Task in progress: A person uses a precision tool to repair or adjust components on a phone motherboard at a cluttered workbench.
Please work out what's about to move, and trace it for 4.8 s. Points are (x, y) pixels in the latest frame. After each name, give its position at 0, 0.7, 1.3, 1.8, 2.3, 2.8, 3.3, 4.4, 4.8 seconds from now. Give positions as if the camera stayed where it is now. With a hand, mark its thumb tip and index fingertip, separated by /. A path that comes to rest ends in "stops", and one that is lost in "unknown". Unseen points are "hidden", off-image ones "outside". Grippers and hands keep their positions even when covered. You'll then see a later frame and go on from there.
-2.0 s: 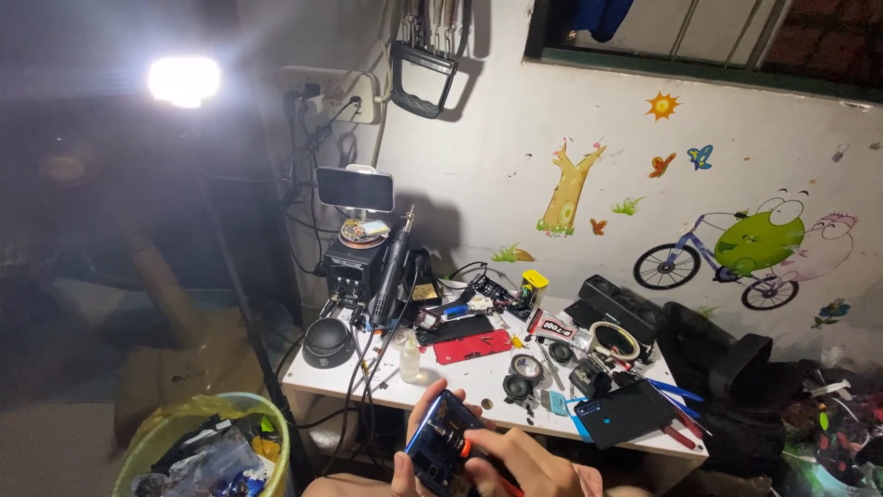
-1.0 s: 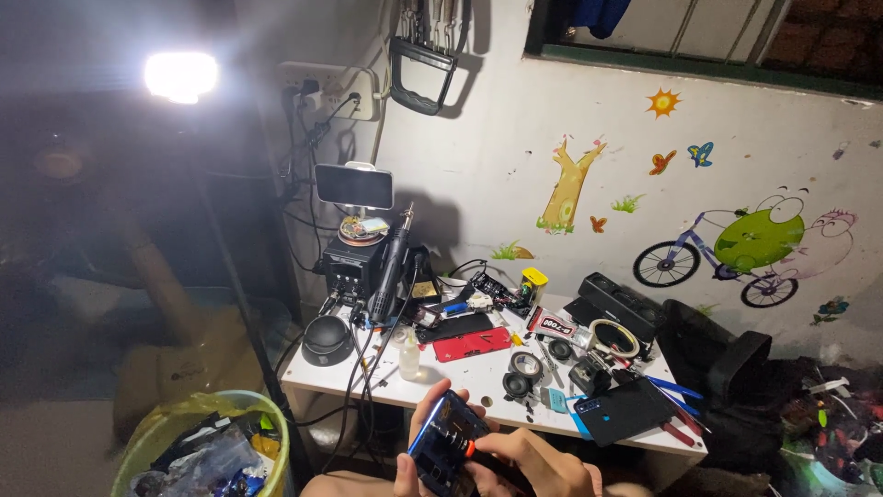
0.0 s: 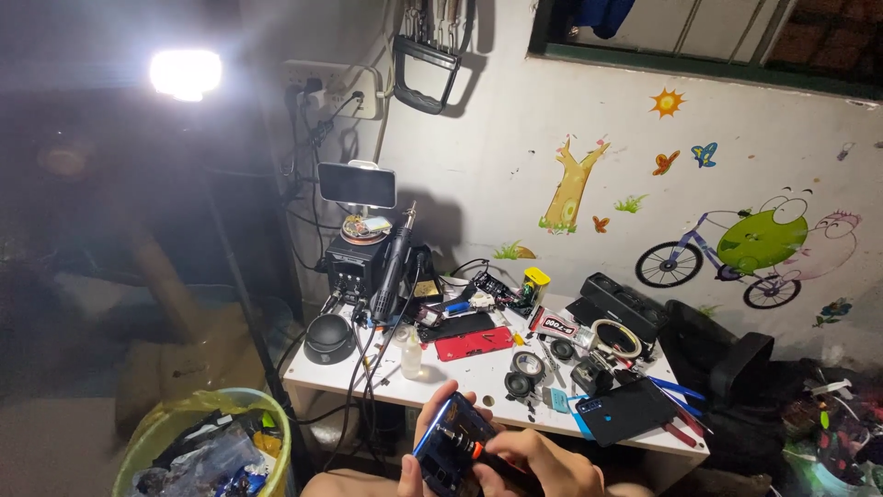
left hand: (407, 450)/(450, 386) (411, 444)/(456, 385) (410, 445)/(457, 386) (416, 443)/(460, 386) stops
right hand: (478, 457)/(488, 437) (492, 449)/(486, 431) (489, 450)/(489, 432) (497, 447)/(488, 432) (502, 449)/(489, 446) (501, 450)/(491, 443) (503, 456)/(498, 445) (497, 455)/(496, 449) (493, 456)/(497, 444)

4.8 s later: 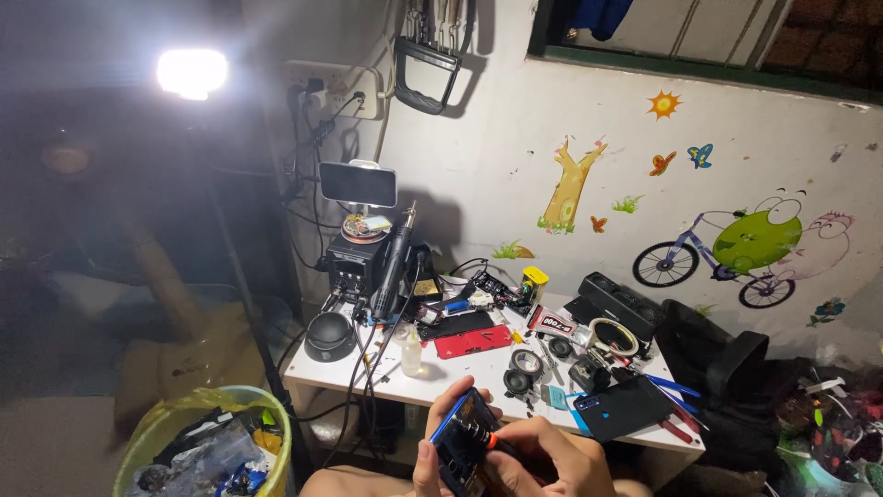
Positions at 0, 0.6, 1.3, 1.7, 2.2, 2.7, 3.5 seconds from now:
orange and black precision screwdriver: (495, 442) (494, 442) (490, 443) (490, 443) (490, 447) (488, 454) (515, 403)
left hand: (424, 441)/(467, 383) (421, 439)/(465, 382) (417, 439)/(462, 382) (418, 441)/(464, 383) (416, 445)/(463, 387) (419, 447)/(463, 388) (448, 442)/(490, 395)
right hand: (493, 450)/(497, 439) (498, 448)/(489, 436) (496, 444)/(494, 441) (496, 449)/(495, 442) (498, 448)/(493, 449) (498, 449)/(486, 454) (487, 435)/(475, 418)

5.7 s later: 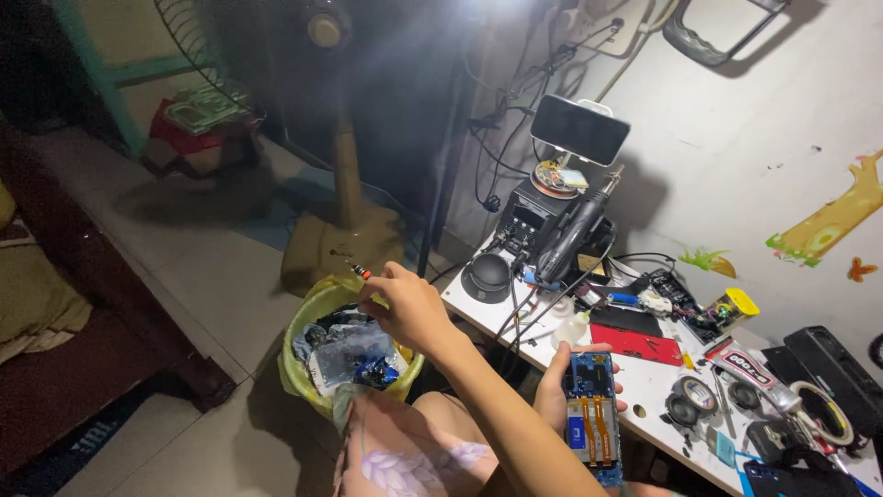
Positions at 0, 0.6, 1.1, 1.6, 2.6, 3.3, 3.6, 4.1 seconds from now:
opened blue smartphone: hidden hidden (585, 410) (583, 421) (605, 434) (605, 435) (603, 437) (602, 448)
orange and black precision screwdriver: (368, 276) (369, 287) (371, 287) (624, 417) (622, 453) (620, 458) stops
right hand: (367, 307)/(365, 306) (357, 307)/(364, 310) (372, 307)/(359, 301) (619, 424)/(620, 406) (625, 463)/(622, 445) (622, 467)/(625, 454) (631, 473)/(631, 459) (619, 477)/(625, 455)

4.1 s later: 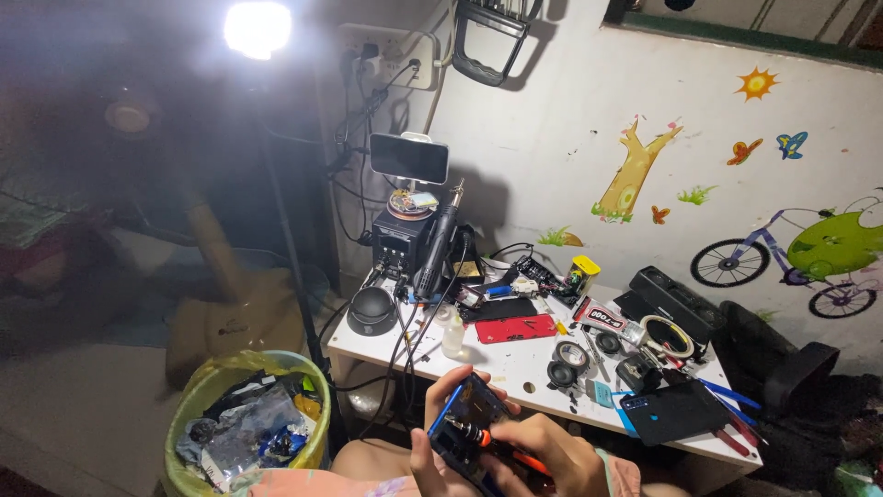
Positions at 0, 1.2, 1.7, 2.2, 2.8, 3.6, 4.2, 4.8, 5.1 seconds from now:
right hand: (488, 452)/(491, 431) (489, 451)/(493, 443) (488, 449)/(493, 449) (495, 444)/(491, 443) (501, 451)/(482, 436) (496, 449)/(488, 443) (487, 455)/(494, 432) (492, 453)/(489, 432) (496, 452)/(487, 432)

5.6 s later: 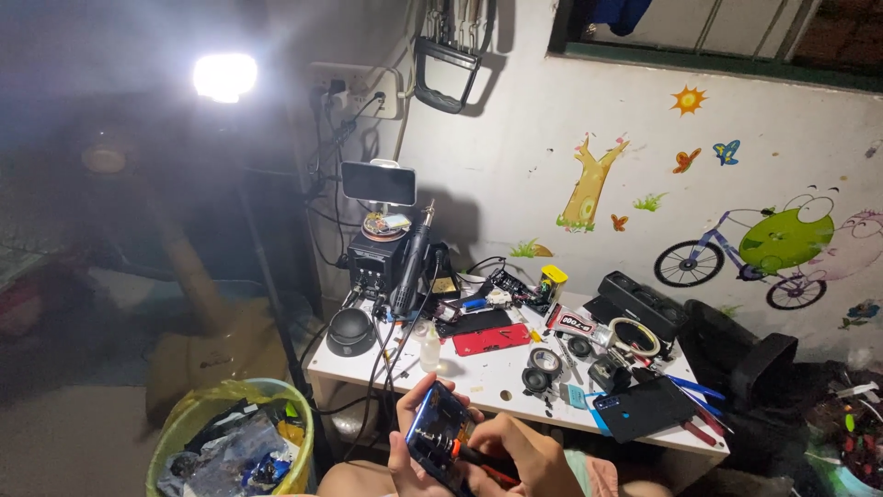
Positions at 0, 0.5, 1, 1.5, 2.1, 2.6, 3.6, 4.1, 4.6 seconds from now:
opened blue smartphone: (443, 439) (448, 439) (458, 439) (465, 439) stops
orange and black precision screwdriver: (461, 450) (465, 449) (476, 444) (479, 444) (485, 444) stops
left hand: (394, 431)/(433, 380) (401, 432)/(442, 378) (421, 435)/(454, 377) (422, 435)/(458, 376) (429, 430)/(462, 377) (424, 433)/(459, 375) stops
right hand: (462, 458)/(468, 442) (475, 448)/(474, 449) (478, 454)/(473, 430) (492, 449)/(472, 434) (492, 454)/(485, 436) (494, 447)/(482, 438) (489, 461)/(485, 434) (489, 462)/(484, 436) (493, 465)/(490, 443)

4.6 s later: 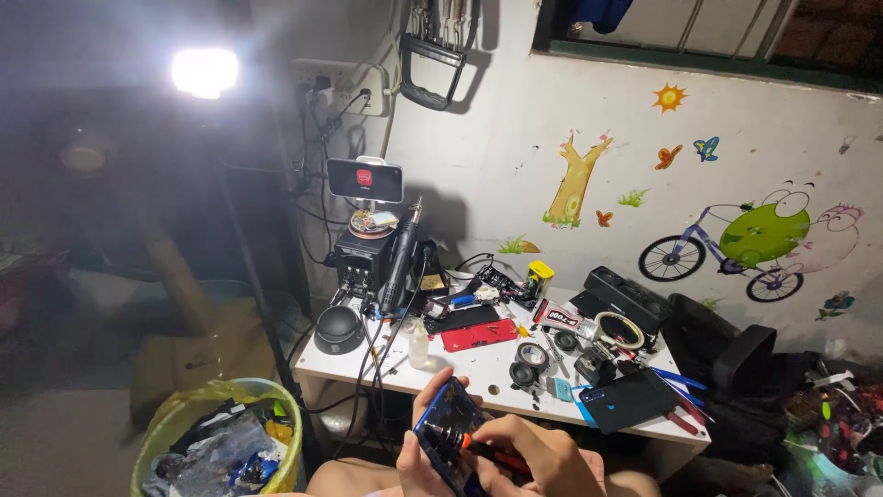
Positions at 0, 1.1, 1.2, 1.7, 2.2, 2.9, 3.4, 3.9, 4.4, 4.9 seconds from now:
right hand: (480, 457)/(477, 436) (486, 452)/(466, 432) (485, 452)/(465, 436) (477, 454)/(464, 420) (478, 458)/(470, 429) (481, 454)/(474, 436) stops

